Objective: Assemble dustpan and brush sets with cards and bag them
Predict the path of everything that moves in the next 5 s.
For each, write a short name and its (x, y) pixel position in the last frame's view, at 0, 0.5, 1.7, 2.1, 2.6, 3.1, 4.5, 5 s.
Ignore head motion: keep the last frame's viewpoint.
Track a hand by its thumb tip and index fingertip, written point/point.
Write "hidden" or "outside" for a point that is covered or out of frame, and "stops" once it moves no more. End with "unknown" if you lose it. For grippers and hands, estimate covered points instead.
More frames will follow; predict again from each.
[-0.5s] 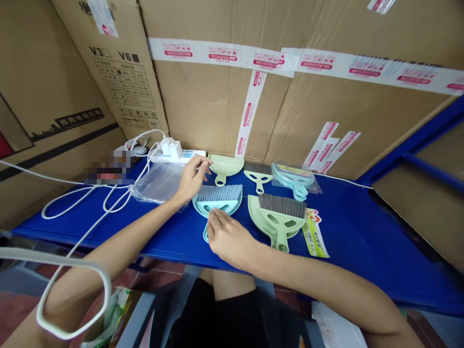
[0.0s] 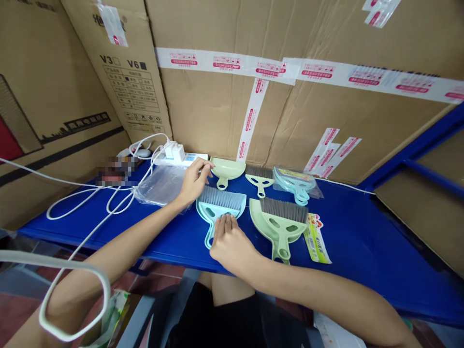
yellow-green label card: (316, 238) (316, 238) (316, 238) (316, 238) (316, 238) (316, 238) (318, 235) (281, 186)
left hand: (212, 164)/(214, 169) (211, 164)/(214, 169) (211, 163)/(214, 169) (216, 169)/(218, 174) (218, 172)/(221, 177) (219, 173)/(222, 178) (233, 223)/(245, 206) (235, 204)/(243, 199)
right hand: (220, 233)/(215, 220) (218, 241)/(217, 234) (227, 260)/(230, 241) (265, 255)/(269, 231) (287, 255)/(269, 236) (278, 247)/(268, 236) (315, 215)/(322, 220) (290, 197)/(285, 188)

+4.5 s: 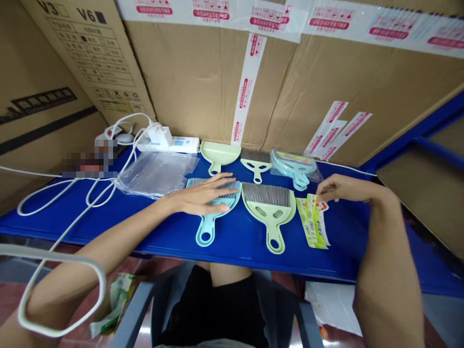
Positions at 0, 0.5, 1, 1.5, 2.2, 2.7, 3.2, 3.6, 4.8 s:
yellow-green label card: (318, 219) (280, 170) (270, 192) (265, 191) stops
yellow-green label card: (307, 222) (307, 222) (307, 222) (307, 222) (307, 222) (307, 222) (307, 222) (307, 222) (341, 199)
left hand: (227, 211)/(240, 192) (228, 192)/(238, 185) (230, 195)/(241, 186) (229, 195)/(239, 185) (227, 194)/(237, 184) (227, 193)/(237, 184) (228, 194)/(236, 184) (227, 190)/(233, 181) (223, 180)/(229, 173)
right hand: (315, 200)/(323, 204) (289, 182)/(284, 172) (277, 185)/(269, 179) (271, 195)/(260, 183) (270, 197)/(259, 186) unknown

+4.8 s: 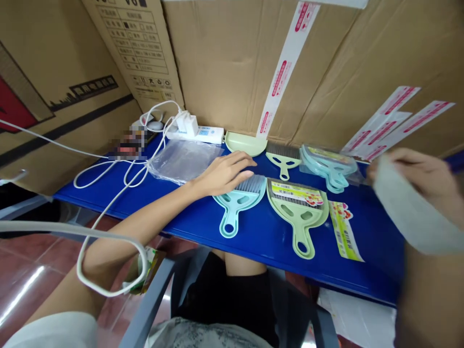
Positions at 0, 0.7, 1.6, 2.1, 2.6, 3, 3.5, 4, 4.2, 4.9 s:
yellow-green label card: (413, 213) (277, 173) (275, 173) (274, 176) (268, 185) (263, 189) (264, 192) (259, 190) (260, 184) (261, 182)
left hand: (252, 174)/(257, 168) (255, 180)/(264, 162) (254, 167)/(252, 171) (253, 167)/(249, 163) (251, 165)/(252, 164) (260, 194)/(278, 183) (260, 203)/(278, 184) (259, 199)/(269, 181) (258, 191)/(266, 177) (257, 189)/(265, 175)
right hand: (379, 164)/(377, 172) (304, 176)/(300, 170) (298, 178)/(300, 179) (297, 178)/(297, 180) (293, 185)/(289, 187) (290, 199)/(281, 200) (289, 206)/(279, 211) (287, 207)/(274, 214) (284, 202)/(274, 202) (292, 194)/(278, 188)

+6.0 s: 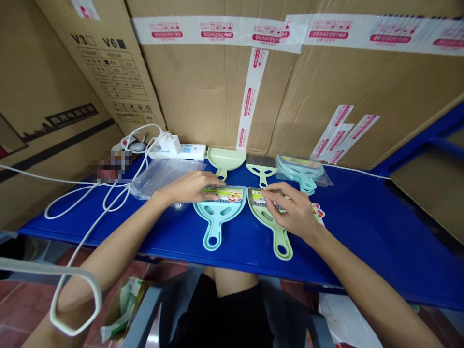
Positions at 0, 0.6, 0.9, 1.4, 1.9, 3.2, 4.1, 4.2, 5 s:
blue dustpan and brush set: (219, 209) (219, 209) (219, 209) (219, 209) (219, 209) (219, 209) (215, 208) (215, 207) (226, 190)
yellow-green label card: (222, 194) (221, 195) (220, 195) (220, 195) (220, 195) (220, 195) (220, 195) (220, 195) (233, 172)
clear plastic bag: (165, 177) (165, 177) (165, 177) (173, 182) (171, 180) (176, 158) (186, 158) (184, 157) (178, 201)
left hand: (219, 198)/(225, 186) (223, 191)/(225, 184) (196, 154)/(197, 157) (184, 174)/(167, 165) (177, 169)/(167, 155) (190, 154)/(190, 134) (191, 154)/(191, 137) (189, 153)/(188, 136) (202, 149)/(203, 169)
right hand: (268, 196)/(260, 195) (269, 196)/(260, 195) (269, 196)/(261, 195) (268, 196)/(260, 196) (261, 199)/(254, 192) (230, 235)/(219, 186) (195, 260)/(205, 219) (200, 259)/(207, 221) (208, 252)/(217, 203)

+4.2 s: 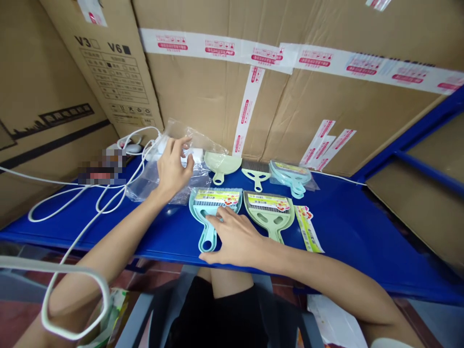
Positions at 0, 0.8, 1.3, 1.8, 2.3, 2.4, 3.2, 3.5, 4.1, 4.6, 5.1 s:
blue dustpan and brush set: (215, 209) (229, 192) (230, 199) (231, 227) (273, 172) (273, 172) (269, 200) (263, 209) (233, 226) (246, 181) (248, 180)
yellow-green label card: (218, 197) (233, 175) (234, 182) (245, 212) (288, 168) (287, 170) (276, 191) (269, 198) (244, 212) (261, 181) (262, 181)
clear plastic bag: (188, 160) (183, 201) (198, 220) (198, 220) (209, 220) (210, 227) (220, 252) (228, 265) (219, 254) (224, 189) (238, 183)
left hand: (190, 156)/(190, 140) (204, 154)/(203, 172) (220, 183)/(220, 181) (231, 205)/(232, 202) (226, 195)/(227, 184) (227, 203)/(229, 198) (235, 232)/(239, 230) (240, 238)/(244, 239) (241, 232)/(247, 227) (212, 160)/(220, 164) (224, 177)/(227, 162)
right hand: (200, 258)/(206, 222) (211, 249)/(219, 204) (217, 233)/(225, 196) (239, 210)/(239, 202) (280, 172)/(283, 165) (279, 173)/(283, 166) (276, 196)/(271, 189) (265, 203)/(261, 195) (238, 215)/(238, 201) (257, 181)/(265, 170) (258, 183)/(274, 164)

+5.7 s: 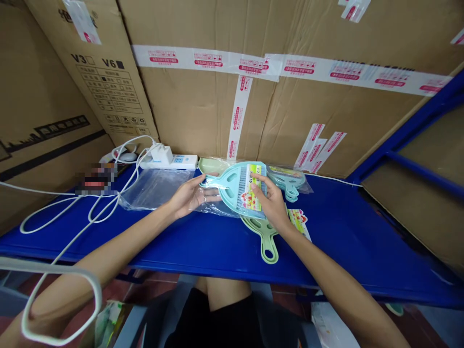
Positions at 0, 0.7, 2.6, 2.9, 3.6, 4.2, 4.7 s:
blue dustpan and brush set: (239, 188) (239, 187) hidden (289, 175) (284, 177) stops
green dustpan and brush set: (265, 224) (265, 224) (265, 224) (265, 224) (265, 224) (265, 224) (251, 223)
yellow-green label card: (264, 207) (264, 207) (264, 207) (264, 207) (264, 207) (264, 207) (250, 210)
yellow-green label card: (253, 188) (253, 186) hidden (286, 165) (283, 170) stops
clear plastic bag: (228, 193) (231, 190) hidden (290, 176) (286, 177) stops
left hand: (208, 175)/(218, 175) (209, 176)/(218, 179) (204, 169)/(220, 172) (206, 170)/(221, 174) (203, 167)/(218, 174) (211, 179)/(216, 177) (216, 186)/(219, 183)
right hand: (251, 184)/(249, 176) (263, 175)/(256, 175) unknown

